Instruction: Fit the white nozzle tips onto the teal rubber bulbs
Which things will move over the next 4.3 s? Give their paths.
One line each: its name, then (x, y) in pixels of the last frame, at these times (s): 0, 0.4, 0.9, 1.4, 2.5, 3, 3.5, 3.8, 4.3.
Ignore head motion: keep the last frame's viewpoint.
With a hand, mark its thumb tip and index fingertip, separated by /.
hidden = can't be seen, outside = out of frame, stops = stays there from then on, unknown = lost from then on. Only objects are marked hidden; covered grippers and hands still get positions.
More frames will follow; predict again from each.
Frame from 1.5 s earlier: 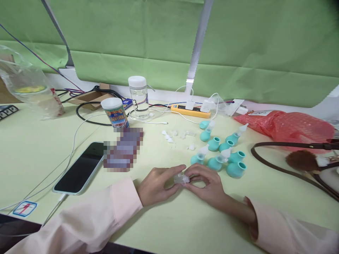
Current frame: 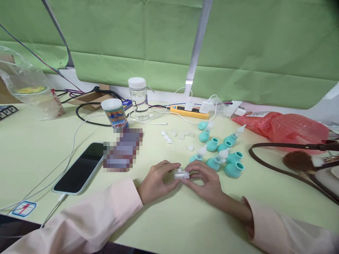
teal rubber bulb: (233, 169) (233, 169) (233, 169) (234, 185) (195, 185) (190, 186) stops
clear plastic connector: (182, 174) (181, 178) (178, 169) (178, 169) (175, 175) (175, 180) (174, 181) (174, 182) (174, 184)
left hand: (178, 179)/(183, 168) (178, 184)/(182, 176) (177, 176)/(178, 166) (176, 174)/(178, 168) (173, 166)/(166, 181) (169, 166)/(161, 182) (167, 169)/(161, 182) (168, 169)/(161, 184) (171, 173)/(163, 187)

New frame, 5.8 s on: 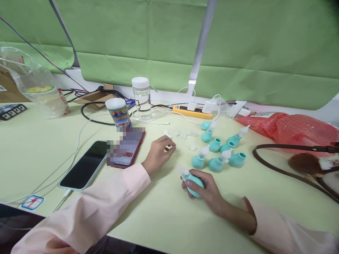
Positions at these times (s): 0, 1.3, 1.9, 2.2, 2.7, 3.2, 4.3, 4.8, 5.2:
white nozzle tip: (172, 146) (178, 158) (178, 160) (178, 160) (179, 164) (178, 164) hidden hidden hidden
left hand: (174, 147)/(175, 147) (181, 159)/(184, 161) (180, 159)/(176, 163) (180, 160)/(174, 163) (182, 163)/(176, 168) (183, 164)/(177, 168) (183, 172)/(187, 171) (180, 176)/(184, 159) (178, 159)/(179, 147)
right hand: (185, 180)/(185, 185) (187, 175)/(185, 182) (185, 173)/(186, 181) (184, 175)/(187, 184) stops

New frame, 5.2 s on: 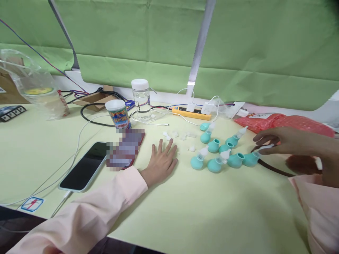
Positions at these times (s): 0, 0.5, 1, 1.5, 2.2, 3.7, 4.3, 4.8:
clear plastic connector: (175, 134) (175, 134) hidden hidden (203, 146) (183, 171) stops
left hand: (177, 160)/(179, 148) (176, 145)/(180, 141) (175, 137)/(178, 129) (181, 141)/(179, 136) (193, 151)/(201, 140) (182, 172)/(185, 169) (181, 177)/(185, 167) (181, 176)/(184, 168)

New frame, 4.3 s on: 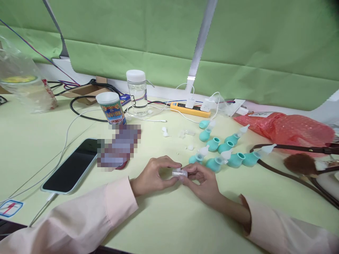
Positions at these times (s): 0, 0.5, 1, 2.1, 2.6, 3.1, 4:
clear plastic connector: (180, 173) (180, 173) (179, 176) (178, 176) (180, 173) (179, 172) (175, 166)
left hand: (179, 179)/(184, 168) (179, 178)/(182, 170) (177, 181)/(181, 172) (177, 178)/(180, 174) (177, 178)/(183, 168) (180, 177)/(181, 169) (173, 163)/(177, 162)
right hand: (181, 178)/(186, 176) (181, 178)/(186, 177) (180, 181)/(187, 180) (180, 181)/(186, 183) (185, 179)/(185, 184) (185, 179)/(184, 184) (237, 133)/(228, 129)

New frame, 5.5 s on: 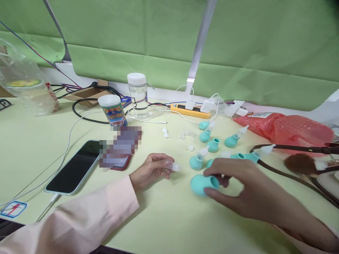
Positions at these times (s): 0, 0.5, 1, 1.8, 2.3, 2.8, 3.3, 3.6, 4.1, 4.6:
clear plastic connector: (173, 166) (174, 168) (175, 167) (179, 175) (181, 178) (183, 182) (184, 183) (183, 175) (184, 181) (189, 179)
teal rubber bulb: (203, 185) (188, 189) (194, 185) (190, 186) (196, 188) (203, 193) (201, 199) (195, 197) (193, 203) (192, 198)
left hand: (173, 163)/(174, 163) (173, 170)/(174, 163) (174, 171)/(178, 162) (179, 179)/(178, 171) (180, 183)/(182, 174) (184, 189)/(186, 181) (184, 188)/(187, 179) (178, 168)/(187, 166) (165, 145)/(174, 134) (164, 145)/(165, 148)
right hand: (209, 188)/(207, 182) (184, 199)/(180, 188) (179, 193)/(188, 189) (188, 195)/(195, 192) (191, 202)/(197, 199) (202, 201)/(197, 198) (201, 206)/(196, 205) (184, 187)/(180, 199) (184, 199)/(179, 203) (185, 187)/(185, 197)

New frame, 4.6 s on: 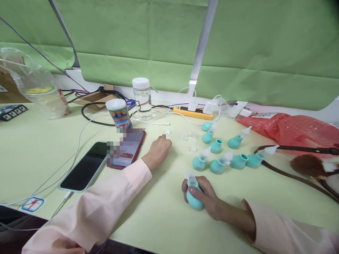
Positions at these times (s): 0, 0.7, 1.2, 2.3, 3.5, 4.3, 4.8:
clear plastic connector: (191, 179) (186, 173) (186, 175) hidden (162, 142) (157, 138) (156, 141)
teal rubber bulb: (194, 196) (193, 189) (193, 190) hidden (161, 149) (157, 145) (156, 149)
white nozzle tip: hidden (181, 164) (182, 166) (162, 138) (163, 137) (157, 133) (156, 136)
teal bulb with white nozzle: (199, 163) (199, 163) (199, 163) (199, 163) (177, 147) (166, 143) (166, 143)
left hand: (167, 146)/(168, 149) (187, 166)/(185, 167) (186, 168)/(185, 169) (163, 141)/(165, 133) (166, 143)/(164, 136) (165, 143)/(161, 130) (181, 173)/(189, 163)
right hand: (188, 186)/(187, 196) (182, 182)/(187, 189) (181, 181)/(189, 188) (196, 179)/(199, 167) (185, 141)/(179, 142) (184, 138)/(175, 125) (210, 138)/(198, 132)

